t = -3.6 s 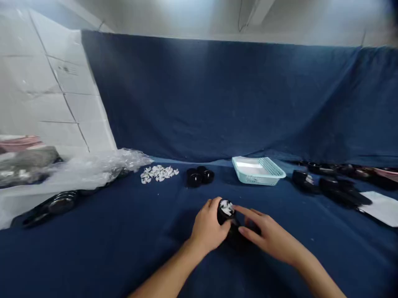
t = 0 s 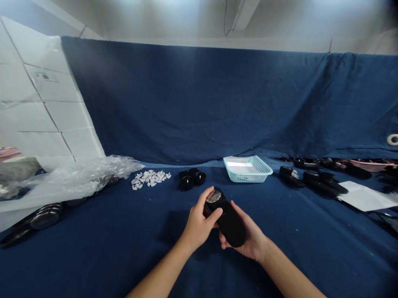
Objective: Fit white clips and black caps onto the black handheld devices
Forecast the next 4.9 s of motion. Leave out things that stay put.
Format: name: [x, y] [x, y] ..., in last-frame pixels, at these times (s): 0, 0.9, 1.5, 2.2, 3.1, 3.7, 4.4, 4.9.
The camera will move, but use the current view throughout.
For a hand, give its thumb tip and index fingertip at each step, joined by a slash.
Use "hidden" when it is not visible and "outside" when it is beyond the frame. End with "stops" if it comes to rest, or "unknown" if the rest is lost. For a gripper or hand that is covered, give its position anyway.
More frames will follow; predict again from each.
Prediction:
black handheld device: [229, 221] [230, 209] [226, 207] [222, 210] [221, 208] [220, 215] [221, 214] [228, 208]
black cap with metal mesh: [215, 198] [214, 198] [212, 204] [205, 204] [206, 203] [206, 212] [208, 210] [212, 201]
left hand: [219, 209]/[213, 189] [218, 202]/[214, 190] [214, 198]/[216, 203] [208, 201]/[208, 206] [208, 199]/[209, 200] [202, 200]/[206, 213] unknown
right hand: [232, 201]/[217, 221] [228, 209]/[226, 194] [227, 218]/[226, 192] [223, 217]/[222, 196] [224, 216]/[222, 196] [222, 229]/[221, 199] [222, 224]/[222, 198] [229, 212]/[227, 194]

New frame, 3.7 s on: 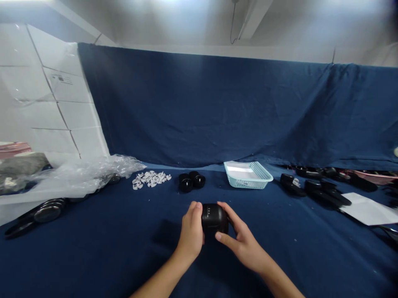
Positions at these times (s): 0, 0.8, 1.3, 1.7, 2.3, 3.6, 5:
black handheld device: [217, 219] [218, 218] [225, 213] [227, 216] [225, 215] [230, 220] [229, 223]
black cap with metal mesh: [203, 215] [205, 213] [209, 205] [212, 208] [211, 212] [213, 208] [213, 209]
right hand: [218, 234]/[219, 204] [219, 229]/[220, 202] [226, 217]/[225, 199] [227, 215]/[226, 200] [228, 228]/[227, 200] [228, 214]/[227, 202] [226, 216]/[226, 203]

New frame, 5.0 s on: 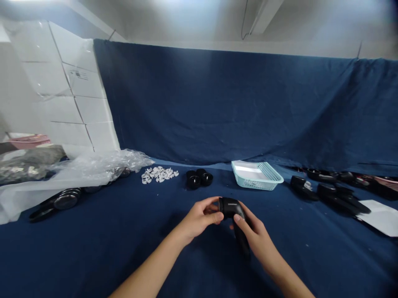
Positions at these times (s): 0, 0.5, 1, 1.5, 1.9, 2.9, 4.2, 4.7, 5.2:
black handheld device: [238, 221] [242, 230] [238, 227] [236, 222] [234, 220] [243, 231] [241, 230] [239, 228] [238, 226]
black cap with metal mesh: [221, 206] [223, 211] [221, 208] [220, 205] [219, 206] [224, 214] [222, 210] stops
left hand: [225, 216]/[223, 199] [226, 225]/[226, 200] [226, 221]/[222, 200] [225, 212]/[220, 200] [224, 211]/[220, 201] [227, 230]/[228, 203] [225, 216]/[223, 204] [226, 216]/[218, 197] [223, 208]/[222, 204]
right hand: [235, 214]/[234, 201] [238, 209]/[229, 219] [235, 211]/[229, 211] [234, 214]/[232, 203] [233, 217]/[233, 201] [240, 209]/[230, 222] [236, 211]/[230, 215] [234, 211]/[230, 211] [234, 210]/[231, 209]

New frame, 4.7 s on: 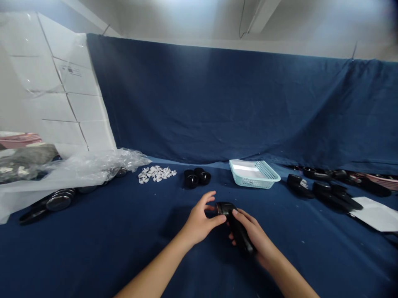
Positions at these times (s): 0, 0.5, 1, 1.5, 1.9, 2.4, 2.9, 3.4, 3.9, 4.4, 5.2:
black handheld device: [238, 227] [237, 225] [236, 226] [236, 225] [235, 223] [234, 219] [235, 229] [236, 247] [237, 247] [233, 229] [231, 225]
left hand: [224, 215]/[217, 196] [221, 207]/[220, 203] [222, 207]/[220, 204] [222, 205]/[221, 208] [222, 207]/[219, 204] [224, 209]/[219, 203] [224, 208]/[218, 201] [236, 239]/[227, 210] [234, 235]/[227, 212] [227, 212]/[220, 194] [225, 209]/[219, 193]
right hand: [232, 210]/[228, 210] [233, 209]/[229, 208] [231, 210]/[229, 207] [233, 210]/[230, 206] [232, 210]/[230, 204] [232, 213]/[231, 202] [235, 208]/[222, 216] [228, 217]/[220, 239] [228, 218]/[217, 239] [237, 208]/[221, 211] [236, 209]/[223, 212]

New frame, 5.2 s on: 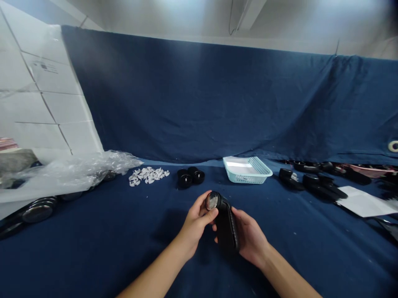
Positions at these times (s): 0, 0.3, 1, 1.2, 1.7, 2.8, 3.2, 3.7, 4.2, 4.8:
black handheld device: [225, 223] [224, 220] [227, 222] [228, 221] [228, 222] [221, 208] [214, 208] [220, 218] stops
black cap with metal mesh: [213, 201] [211, 198] [213, 198] [213, 198] [213, 199] [216, 191] [221, 197] [217, 202] [217, 202] [214, 201]
left hand: [218, 208]/[212, 192] [214, 203]/[211, 192] [215, 206]/[213, 193] [215, 205]/[213, 193] [215, 207]/[213, 193] [228, 229]/[222, 205] [215, 223]/[211, 202] [224, 235]/[217, 223] [215, 222]/[213, 225] [214, 221]/[211, 221]
right hand: [230, 207]/[217, 212] [230, 209]/[218, 208] [232, 210]/[221, 203] [232, 210]/[221, 203] [232, 208]/[221, 202] [232, 207]/[229, 193] [224, 211]/[224, 199] [226, 208]/[226, 206] [225, 210]/[224, 208] [225, 209]/[223, 208]

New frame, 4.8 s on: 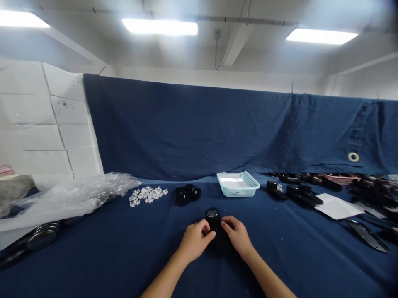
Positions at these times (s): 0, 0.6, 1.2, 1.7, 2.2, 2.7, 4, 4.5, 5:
black handheld device: [218, 232] [211, 233] [208, 222] [211, 220] [211, 225] [205, 226] outside outside outside
black cap with metal mesh: [212, 214] [214, 215] [222, 218] [227, 217] [224, 219] [218, 218] outside hidden hidden
left hand: [213, 233]/[210, 234] [207, 227]/[205, 213] [208, 223]/[207, 213] [210, 225]/[207, 216] [215, 230]/[213, 221] [210, 221]/[211, 224] outside unknown
right hand: [222, 221]/[220, 221] [220, 225]/[220, 217] [217, 226]/[218, 210] [219, 224]/[222, 207] [217, 227]/[220, 207] [217, 215]/[214, 208] unknown

